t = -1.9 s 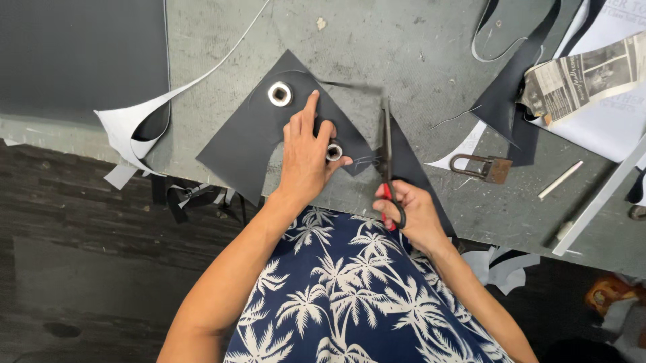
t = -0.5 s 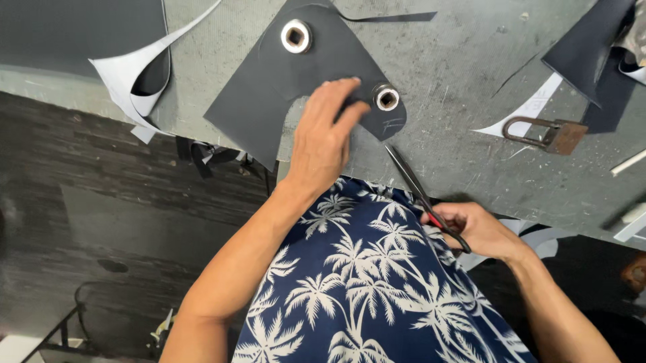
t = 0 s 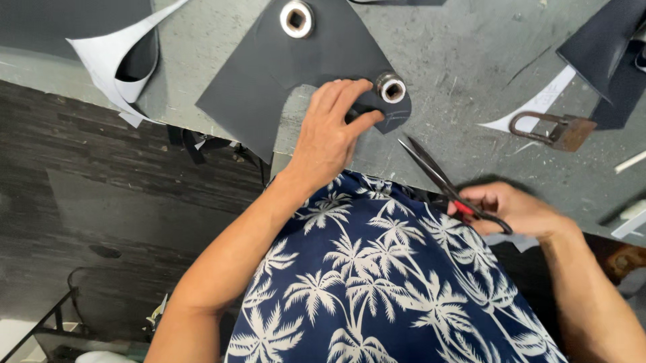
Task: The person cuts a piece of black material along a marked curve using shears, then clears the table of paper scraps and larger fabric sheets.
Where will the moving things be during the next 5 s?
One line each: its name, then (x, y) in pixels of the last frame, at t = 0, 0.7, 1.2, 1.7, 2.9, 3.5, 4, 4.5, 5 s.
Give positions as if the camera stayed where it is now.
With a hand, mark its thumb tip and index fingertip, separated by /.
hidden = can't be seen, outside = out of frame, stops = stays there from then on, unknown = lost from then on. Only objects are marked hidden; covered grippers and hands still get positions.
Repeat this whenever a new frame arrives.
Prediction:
red and black handled shears: (447, 189) (415, 180) (414, 175) (414, 175) (403, 168) (398, 173) (398, 175) (397, 169) (401, 172)
curved black leather piece: (318, 55) (319, 59) (317, 61) (316, 64) (320, 62) (333, 68) (351, 71) (366, 69) (376, 78)
left hand: (358, 130)/(377, 112) (357, 128)/(376, 114) (357, 124)/(376, 114) (356, 123)/(376, 114) (337, 114)/(365, 95) (343, 121)/(373, 91) (351, 110)/(354, 91) (347, 106)/(354, 84) (347, 103)/(354, 80)
right hand: (462, 232)/(446, 212) (414, 225)/(417, 202) (413, 226)/(416, 201) (411, 223)/(416, 202) (401, 217)/(405, 199) (396, 221)/(399, 206) (393, 221)/(395, 205) (391, 220)/(393, 204) (397, 224)/(400, 207)

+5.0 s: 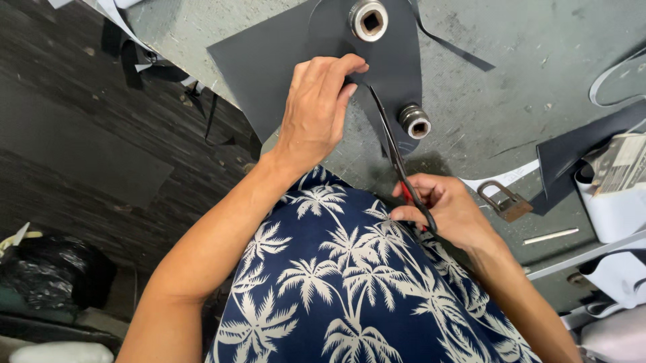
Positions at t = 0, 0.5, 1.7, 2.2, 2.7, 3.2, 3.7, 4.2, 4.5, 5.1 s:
red and black handled shears: (398, 163) (419, 183) (467, 169) (457, 152) (450, 139) (445, 139) (439, 133) (396, 169) (366, 166) (367, 166)
curved black leather piece: (384, 63) (408, 87) (407, 103) (405, 104) (400, 99) (397, 100) (399, 101) (404, 98) (410, 91) (422, 100)
left hand: (351, 88)/(362, 62) (372, 115)/(381, 86) (336, 119)/(381, 90) (332, 114)/(380, 89) (318, 105)/(347, 83) (319, 110)/(344, 85) (319, 114)/(346, 86) (312, 102)/(348, 83) (319, 97)/(351, 69) (339, 100)/(372, 77)
right hand: (392, 215)/(394, 198) (416, 238)/(417, 223) (478, 222)/(485, 203) (470, 204)/(472, 180) (466, 192)/(466, 163) (458, 190)/(460, 161) (454, 186)/(453, 153) (395, 226)/(408, 211) (354, 216)/(360, 200) (347, 202)/(357, 190)

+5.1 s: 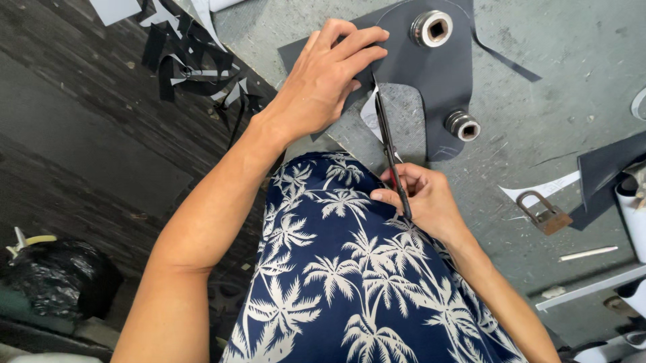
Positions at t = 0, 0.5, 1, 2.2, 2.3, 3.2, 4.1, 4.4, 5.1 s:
red and black handled shears: (390, 156) (400, 144) (433, 164) (419, 159) (413, 159) (441, 163) (250, 84) (248, 69) (247, 56)
curved black leather piece: (436, 73) (453, 77) (486, 95) (499, 85) (496, 85) (375, 54) stops
black offcut with white backing: (328, 111) (359, 115) (393, 143) (407, 137) (405, 135) (425, 152) (214, 50) (208, 40) (200, 21)
left hand: (352, 88)/(381, 55) (354, 94)/(400, 45) (380, 121)/(425, 75) (418, 135)/(410, 129) (409, 131)/(405, 123) (404, 157)/(398, 165) (181, 33)/(179, 49) (173, 13)/(172, 31) outside/(161, 9)
right hand: (373, 196)/(383, 183) (384, 194)/(393, 181) (419, 204)/(426, 190) (399, 197)/(404, 187) (394, 197)/(401, 186) (416, 199)/(421, 191) (202, 100)/(214, 103) (197, 81)/(207, 86) (196, 61)/(208, 69)

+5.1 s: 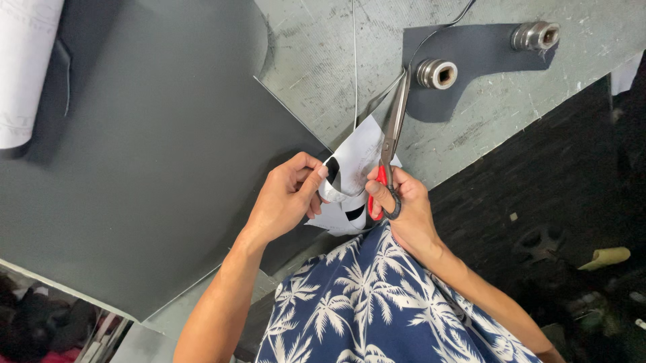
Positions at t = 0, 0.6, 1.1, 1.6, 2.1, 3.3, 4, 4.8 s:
red and black handled shears: (389, 149) (382, 135) (377, 123) (374, 113) (376, 104) outside outside outside
black offcut with white backing: (355, 161) (345, 156) (337, 157) (330, 158) (328, 161) hidden hidden hidden
left hand: (324, 168)/(326, 177) (314, 163)/(317, 172) (311, 162)/(313, 172) (310, 164)/(312, 173) (310, 166)/(311, 173) (415, 84)/(412, 69) outside outside
right hand: (369, 185)/(369, 179) (359, 167)/(357, 167) (354, 152)/(348, 158) (352, 137)/(344, 147) (358, 125)/(349, 138) (634, 86)/(644, 60) outside outside

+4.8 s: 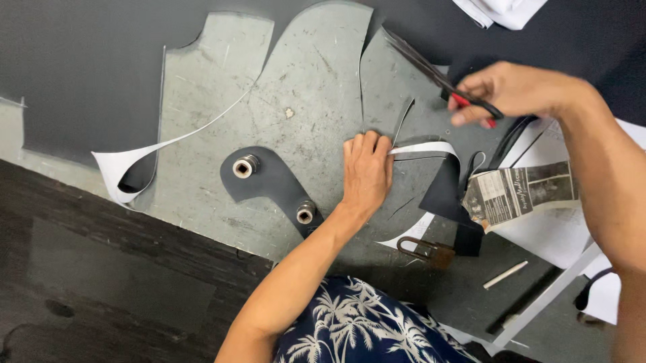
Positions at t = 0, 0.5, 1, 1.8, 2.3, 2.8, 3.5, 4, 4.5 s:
red and black handled shears: (444, 84) (360, 50) (339, 50) (245, 181) (227, 203) (194, 196) (273, 201) (352, 194) (396, 198)
curved black leather piece: (275, 179) (275, 179) (275, 179) (275, 179) (275, 179) (275, 179) (275, 179) (285, 183) (298, 213)
pointed black scrap with thin strip: (444, 192) (353, 186) (312, 169) hidden hidden hidden hidden hidden hidden
small white triangular scrap: (412, 234) (395, 227) (356, 196) hidden hidden hidden hidden hidden hidden
left hand: (389, 155)/(389, 147) (277, 119)/(273, 90) (196, 139)/(194, 121) (123, 194)/(72, 177) (170, 236)/(168, 229) (155, 218)/(161, 221) (200, 180)/(191, 163) (242, 177)/(237, 160) (269, 196)/(268, 181)
right hand: (457, 126)/(455, 117) (371, 92)/(380, 74) (352, 108)/(365, 72) (252, 228)/(261, 201) (206, 253)/(229, 230) (175, 245)/(200, 215) (234, 235)/(252, 228) (317, 218)/(330, 218) (367, 237)/(407, 225)

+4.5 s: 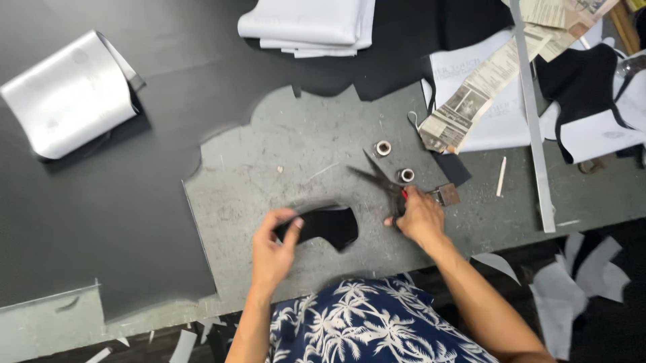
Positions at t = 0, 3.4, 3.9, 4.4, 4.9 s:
curved black leather piece: (323, 226) (278, 204) (277, 204) (283, 190) (293, 188)
left hand: (295, 222)/(289, 213) (298, 235)/(282, 219) (290, 229)/(276, 217) (305, 224)/(289, 207) (315, 216)/(297, 200)
right hand: (387, 223)/(408, 194) outside outside outside (543, 57)/(540, 46)

